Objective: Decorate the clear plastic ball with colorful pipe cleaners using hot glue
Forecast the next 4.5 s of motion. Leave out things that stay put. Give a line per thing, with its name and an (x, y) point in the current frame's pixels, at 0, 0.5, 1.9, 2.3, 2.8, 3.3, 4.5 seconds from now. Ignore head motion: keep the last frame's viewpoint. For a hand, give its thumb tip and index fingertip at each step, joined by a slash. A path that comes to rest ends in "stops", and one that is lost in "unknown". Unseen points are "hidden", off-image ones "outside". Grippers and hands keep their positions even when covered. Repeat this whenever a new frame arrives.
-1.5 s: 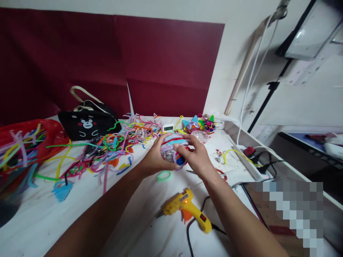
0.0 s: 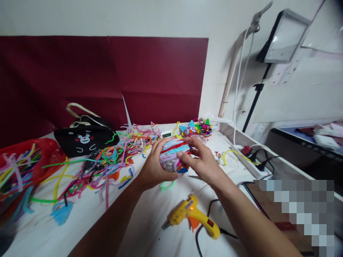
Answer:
plastic ball decorated with pipe cleaners: (175, 155) (175, 154) (174, 158) (175, 158) (178, 160) (179, 161) (173, 153)
left hand: (181, 174)/(172, 139) (177, 158)/(172, 140) (173, 158)/(171, 145) (169, 155)/(169, 141) (170, 159)/(172, 138) (169, 161)/(173, 141) (162, 154)/(163, 135)
right hand: (178, 154)/(181, 143) (178, 153)/(180, 143) (177, 152)/(176, 147) (181, 175)/(188, 144) (181, 178)/(192, 148) (183, 181)/(196, 150) (203, 228)/(199, 215)

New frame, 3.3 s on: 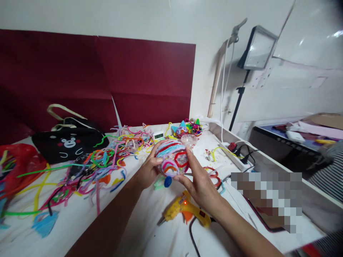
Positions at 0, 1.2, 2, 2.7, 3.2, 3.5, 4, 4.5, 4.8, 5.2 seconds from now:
plastic ball decorated with pipe cleaners: (171, 158) (166, 152) (161, 150) (161, 151) (161, 152) (162, 152) (164, 152) (165, 154) stops
yellow hot glue gun: (183, 205) (184, 205) (199, 171) (203, 157) (203, 157) (204, 156) (199, 154) (200, 154) (203, 153) (203, 152)
left hand: (162, 159)/(166, 140) (155, 153)/(155, 135) (153, 152)/(152, 132) (158, 156)/(157, 134) (160, 157)/(158, 135) (161, 157)/(160, 135) (162, 158)/(162, 136) (163, 160)/(164, 137) stops
right hand: (176, 177)/(187, 147) (196, 221)/(192, 209) (207, 191)/(205, 172) (199, 175)/(209, 161) (201, 174)/(212, 159) (201, 174)/(207, 164) (197, 170)/(204, 167) (200, 169)/(209, 167) (202, 169)/(211, 165) (202, 169)/(212, 164)

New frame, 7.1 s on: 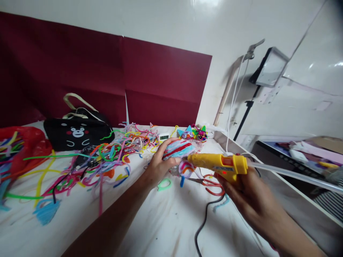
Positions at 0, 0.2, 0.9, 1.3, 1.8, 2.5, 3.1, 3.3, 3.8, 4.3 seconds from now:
plastic ball decorated with pipe cleaners: (179, 155) (179, 155) (179, 155) (170, 148) (175, 150) (177, 151) (176, 150) (175, 150) (171, 145) (168, 144)
yellow hot glue gun: (221, 164) (221, 167) (224, 171) (206, 191) (186, 220) stops
left hand: (179, 159)/(177, 140) (179, 159)/(178, 141) (178, 158)/(177, 141) (167, 148)/(165, 132) (173, 153)/(170, 133) (179, 158)/(174, 135) (177, 158)/(174, 135) (177, 157)/(173, 134) (173, 152)/(167, 130) (171, 149)/(164, 128)
right hand: (222, 183)/(221, 170) (224, 185)/(222, 181) (224, 188)/(223, 173) (204, 208)/(207, 204) (196, 190)/(195, 176) (183, 156)/(193, 142) (182, 156)/(194, 139) (181, 155)/(193, 139) (176, 151)/(186, 133) (175, 148)/(185, 132)

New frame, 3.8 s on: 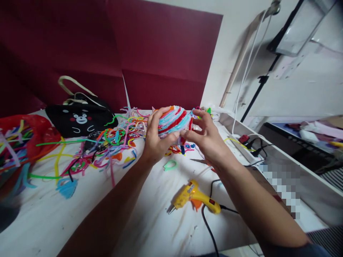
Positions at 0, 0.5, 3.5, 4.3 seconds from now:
plastic ball decorated with pipe cleaners: (175, 125) (172, 124) (71, 87) (77, 88)
left hand: (177, 132)/(170, 109) (175, 129)/(166, 107) (0, 67)/(53, 94) (49, 80)/(58, 92)

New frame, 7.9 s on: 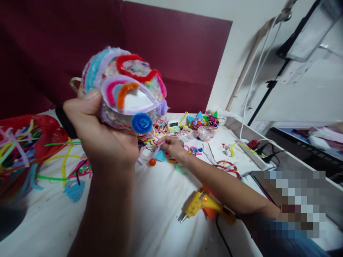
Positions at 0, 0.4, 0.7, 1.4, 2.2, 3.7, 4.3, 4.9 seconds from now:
plastic ball decorated with pipe cleaners: (124, 89) (116, 89) (120, 92) (142, 100) (197, 125) (203, 131) (201, 130) (188, 119)
pink pipe cleaner: hidden hidden (168, 138) (203, 95) hidden hidden hidden (195, 187)
blue pipe cleaner triangle with orange pompom: (160, 156) (162, 164) stops
left hand: (93, 92)/(89, 100) (83, 90)/(82, 103) (91, 90)/(94, 92) (127, 98)/(119, 79) (198, 134)/(187, 99) (206, 142)/(200, 108) (203, 139)/(197, 106) (195, 127)/(182, 92)
right hand: (160, 144)/(158, 143) (156, 138)/(158, 135) (161, 136)/(162, 134) (215, 115)/(212, 112) (257, 143)/(253, 135) (236, 148)/(239, 160) (235, 150)/(236, 161) (189, 177)/(183, 181)

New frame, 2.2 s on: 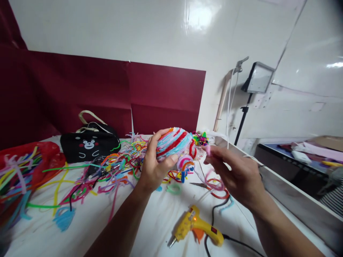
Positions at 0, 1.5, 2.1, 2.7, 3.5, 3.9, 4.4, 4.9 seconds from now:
plastic ball decorated with pipe cleaners: (175, 148) (181, 153) (180, 152) (168, 145) (170, 145) (168, 146) (163, 144) (166, 145)
yellow hot glue gun: (193, 222) (193, 222) (193, 222) (193, 222) (195, 222) (196, 202) (210, 171) (216, 169)
pink pipe cleaner: (207, 151) (193, 162) (190, 163) (172, 197) (159, 194) stops
left hand: (176, 156)/(168, 131) (183, 161)/(179, 136) (181, 159)/(176, 134) (172, 151)/(164, 127) (172, 150)/(166, 129) (170, 150)/(163, 129) (163, 147)/(157, 129) (167, 150)/(162, 130)
right hand: (212, 160)/(204, 155) (199, 165)/(205, 173) (199, 166)/(205, 175) (177, 195)/(172, 200) (209, 237)/(207, 228) (210, 219)/(203, 211) (222, 181)/(210, 170) (205, 181)/(214, 171)

